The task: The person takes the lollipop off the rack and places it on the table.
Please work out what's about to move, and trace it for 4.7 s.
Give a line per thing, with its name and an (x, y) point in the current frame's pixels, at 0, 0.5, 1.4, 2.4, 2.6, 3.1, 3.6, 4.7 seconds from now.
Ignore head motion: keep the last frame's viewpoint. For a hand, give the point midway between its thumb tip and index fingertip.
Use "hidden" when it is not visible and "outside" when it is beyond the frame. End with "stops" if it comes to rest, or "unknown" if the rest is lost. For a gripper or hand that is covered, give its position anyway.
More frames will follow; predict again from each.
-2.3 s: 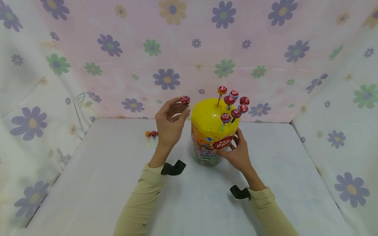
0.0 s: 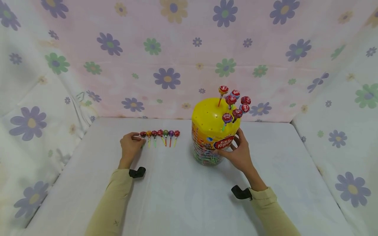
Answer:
purple lollipop with green stick: (227, 119) (227, 119) (227, 119) (223, 115) (217, 112) (185, 115) (171, 129) (173, 143)
left hand: (138, 137) (148, 127) (213, 123) (219, 115) (212, 114) (182, 117) (169, 131) (170, 145)

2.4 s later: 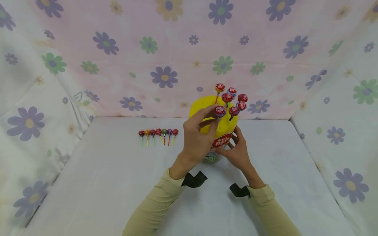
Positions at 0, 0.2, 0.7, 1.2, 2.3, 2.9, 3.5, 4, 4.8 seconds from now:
purple lollipop with green stick: (220, 113) (213, 110) (182, 113) (169, 128) (171, 142) stops
orange lollipop with red stick: (220, 88) (220, 88) (220, 88) (220, 88) (220, 88) (220, 88) (220, 88) (220, 88) (215, 82)
left hand: (216, 113) (209, 113) (179, 116) (167, 130) (169, 143) (166, 138) (184, 119) (207, 94) (211, 86)

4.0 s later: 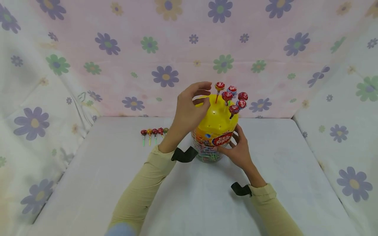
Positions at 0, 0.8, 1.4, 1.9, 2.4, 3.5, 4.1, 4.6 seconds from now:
orange lollipop with red stick: (220, 87) (215, 81) (173, 97) (167, 127) (167, 140) stops
left hand: (206, 93) (211, 85) (170, 102) (163, 131) (162, 142) (163, 137) (187, 109) (218, 102)

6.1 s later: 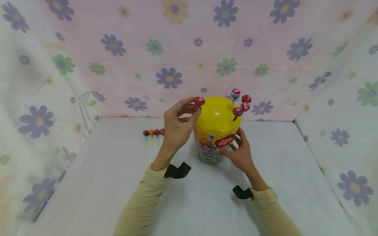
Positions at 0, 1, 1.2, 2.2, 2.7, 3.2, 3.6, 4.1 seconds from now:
red lollipop with yellow stick: (200, 102) (164, 135) (165, 137) (165, 140) stops
left hand: (194, 106) (161, 138) (161, 139) (161, 143) (163, 131) (190, 115) (219, 114) (235, 116)

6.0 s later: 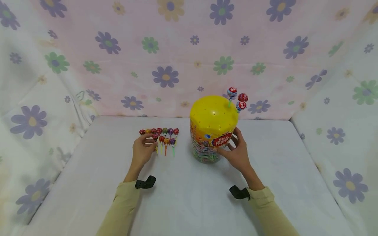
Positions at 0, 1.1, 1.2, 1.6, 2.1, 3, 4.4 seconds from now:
blue and red lollipop: hidden hidden hidden hidden hidden (235, 90) (169, 109)
left hand: (152, 139) (154, 141) (153, 140) (161, 124) (194, 94) (231, 91) (166, 111)

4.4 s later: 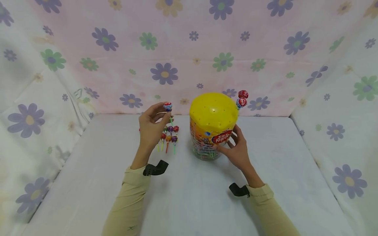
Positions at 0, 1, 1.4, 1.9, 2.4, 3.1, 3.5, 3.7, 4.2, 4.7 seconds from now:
blue and red lollipop: (168, 107) (150, 139) stops
blue and red lollipop: (242, 103) (242, 103) (242, 103) (242, 103) (242, 103) (242, 103) (242, 104) (242, 103) (230, 99) (201, 105)
left hand: (165, 109) (146, 140) (146, 140) (146, 139) (173, 120) (230, 106) (239, 106) (240, 104) (229, 100) (199, 107)

